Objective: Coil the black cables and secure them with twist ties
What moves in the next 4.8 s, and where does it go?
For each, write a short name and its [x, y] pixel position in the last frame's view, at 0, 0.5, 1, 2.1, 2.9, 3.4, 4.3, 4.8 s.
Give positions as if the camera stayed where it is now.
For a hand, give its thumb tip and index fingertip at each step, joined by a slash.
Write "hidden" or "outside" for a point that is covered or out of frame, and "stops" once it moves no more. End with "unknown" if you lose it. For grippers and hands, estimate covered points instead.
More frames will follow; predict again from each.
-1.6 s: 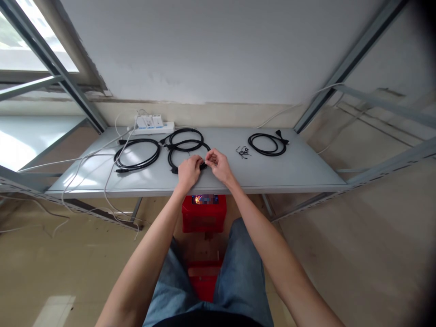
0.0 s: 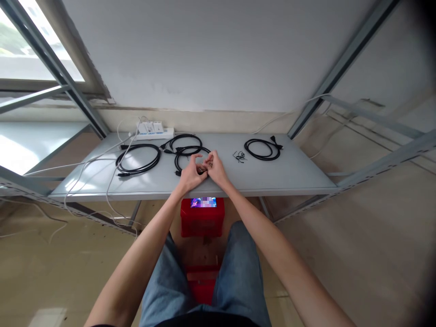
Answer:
left hand: [206, 173]/[203, 157] [206, 169]/[202, 155] [203, 169]/[208, 158] [202, 168]/[201, 150] [202, 170]/[202, 149] [202, 173]/[207, 166] [207, 173]/[207, 175] [208, 174]/[207, 175]
right hand: [204, 164]/[209, 159] [204, 161]/[209, 162] [211, 158]/[212, 159] [203, 173]/[204, 170] [203, 169]/[207, 170] [204, 166]/[207, 168] [205, 167]/[207, 171] [211, 169]/[211, 171]

